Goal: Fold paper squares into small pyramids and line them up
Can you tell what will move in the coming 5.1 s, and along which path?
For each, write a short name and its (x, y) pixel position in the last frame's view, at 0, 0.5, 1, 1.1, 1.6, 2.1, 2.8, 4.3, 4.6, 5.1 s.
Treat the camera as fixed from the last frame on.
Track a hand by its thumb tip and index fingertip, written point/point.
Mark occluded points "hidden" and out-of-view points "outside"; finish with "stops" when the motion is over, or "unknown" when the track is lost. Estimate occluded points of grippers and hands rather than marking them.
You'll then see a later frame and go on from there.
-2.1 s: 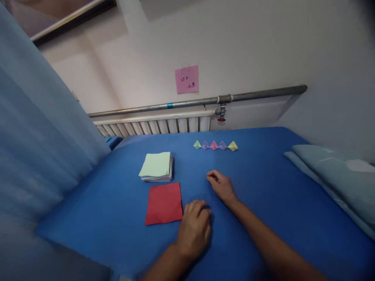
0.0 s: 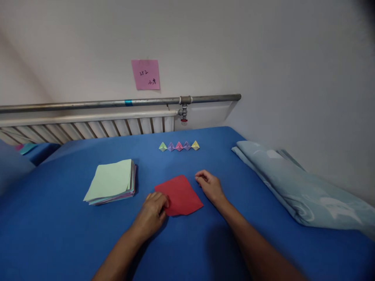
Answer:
red paper square: (178, 196) (177, 198) (178, 197) (177, 197) (176, 211) (174, 212) (172, 213) (187, 241) (193, 254) (193, 238)
left hand: (162, 207)/(168, 209) (164, 209)/(169, 207) (162, 209)/(166, 206) (162, 209)/(165, 207) (155, 212)/(159, 213) (149, 216)/(155, 214) (156, 198)/(155, 188) (156, 267)/(162, 250) (166, 266)/(173, 247) (173, 248)/(173, 245)
right hand: (196, 177)/(195, 178) (197, 178)/(195, 179) (200, 182)/(198, 183) (199, 183)/(197, 184) (200, 196)/(187, 192) (196, 201)/(186, 198) (191, 199)/(186, 189) (208, 266)/(200, 273) (221, 278)/outside (220, 251)/(214, 229)

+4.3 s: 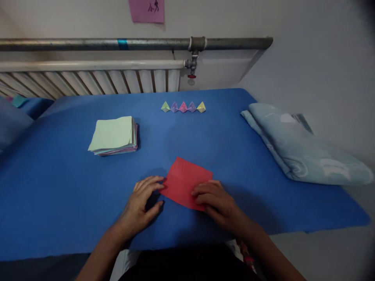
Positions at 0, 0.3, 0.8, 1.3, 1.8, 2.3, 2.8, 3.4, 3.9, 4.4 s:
red paper square: (186, 184) (190, 193) (192, 183) (192, 183) (192, 182) (192, 183) (187, 191) (183, 188) (182, 185) (181, 185)
left hand: (159, 199)/(164, 189) (167, 200)/(174, 188) (174, 189)/(173, 187) (174, 182)/(169, 185) (188, 194)/(197, 191) (184, 202)/(191, 196) (186, 209)/(190, 207) (183, 205)/(186, 200) (183, 197)/(179, 197) (183, 196)/(179, 198)
right hand: (203, 200)/(196, 203) (213, 207)/(207, 212) (214, 192)/(212, 177) (214, 188)/(212, 173) (211, 186)/(204, 170) (208, 185)/(204, 180) (200, 199)/(196, 193) (207, 202)/(201, 200) (206, 196)/(205, 201) (207, 197)/(208, 203)

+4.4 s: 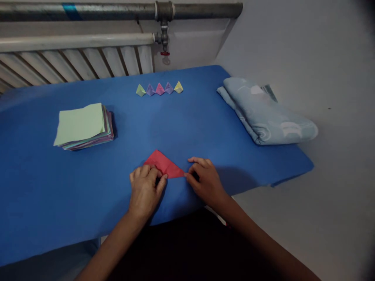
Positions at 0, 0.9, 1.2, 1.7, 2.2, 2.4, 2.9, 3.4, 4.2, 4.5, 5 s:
red paper square: (163, 165) (164, 165) (164, 164) (170, 168) (177, 181) (176, 183) (174, 185) (174, 184) (173, 181) (171, 178) (170, 177)
left hand: (165, 174)/(162, 178) (176, 181)/(173, 172) (174, 178)/(173, 172) (167, 180)/(173, 177) (167, 184)/(167, 194) (159, 182)/(157, 189) (166, 186)/(170, 185) (173, 198)/(173, 187) (175, 197)/(173, 188) (173, 189)/(172, 189) (170, 185)/(170, 186)
right hand: (188, 172)/(189, 177) (189, 177)/(180, 168) (186, 176)/(181, 170) (176, 178)/(171, 175) (174, 164)/(175, 171) (167, 166)/(169, 172) (174, 175)/(168, 167) (194, 184)/(182, 183) (189, 180)/(184, 181) (188, 179)/(186, 181) (187, 177)/(188, 179)

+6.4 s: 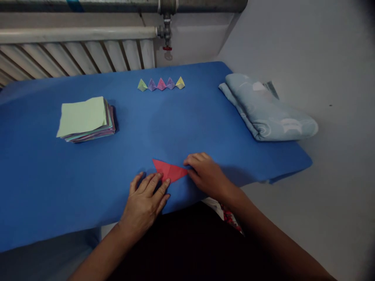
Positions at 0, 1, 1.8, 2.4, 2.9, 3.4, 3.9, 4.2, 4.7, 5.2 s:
red paper square: (170, 172) (165, 161) (164, 178) (170, 179) (175, 179) (174, 172) (169, 171) (164, 172) (164, 170) (163, 174)
left hand: (166, 192)/(170, 179) (163, 173)/(164, 172) (155, 180)/(158, 186) (159, 181)/(161, 188) (164, 182)/(165, 190) (167, 169)/(164, 160) (165, 171)/(163, 159) (159, 169)/(158, 161) (154, 171)/(156, 164) (160, 170)/(153, 157)
right hand: (188, 168)/(183, 167) (176, 169)/(181, 172) (171, 162)/(168, 161) (176, 165)/(169, 156) (175, 175)/(166, 153) (173, 162)/(168, 147) (171, 163)/(165, 163) (171, 163)/(163, 161) (175, 164)/(166, 163) (169, 167)/(166, 157)

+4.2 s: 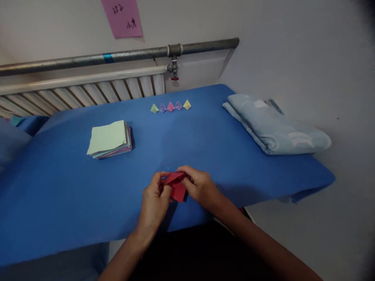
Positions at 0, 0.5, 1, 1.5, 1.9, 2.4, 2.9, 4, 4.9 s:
red paper square: (176, 186) (176, 184) (175, 187) (177, 194) (173, 188) stops
left hand: (171, 183)/(170, 175) (167, 184)/(169, 178) (173, 183)/(165, 172) (176, 183)/(173, 190) (165, 172)/(166, 173) (165, 185)/(172, 184) (166, 194)/(171, 185) (164, 185)/(163, 188) (170, 199)/(174, 187)
right hand: (182, 177)/(175, 175) (186, 179)/(177, 177) (181, 181)/(178, 171) (179, 186)/(175, 177) (177, 181)/(172, 175) (187, 181)/(180, 180) (183, 182)/(178, 184) (182, 178)/(185, 183) (182, 196)/(177, 185)

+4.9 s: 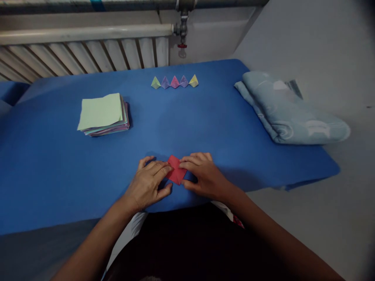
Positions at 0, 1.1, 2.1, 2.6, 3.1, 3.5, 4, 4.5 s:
left hand: (170, 181)/(175, 170) (170, 172)/(173, 171) (165, 170)/(165, 171) (165, 167)/(164, 170) (165, 167)/(163, 170) (165, 167)/(162, 170) (164, 168)/(160, 169) (166, 161)/(175, 158)
right hand: (183, 179)/(178, 168) (177, 171)/(175, 171) (175, 167)/(175, 169) (175, 165)/(176, 168) (175, 165)/(177, 168) (172, 166)/(177, 167) (174, 160)/(178, 162) (193, 152)/(193, 151)

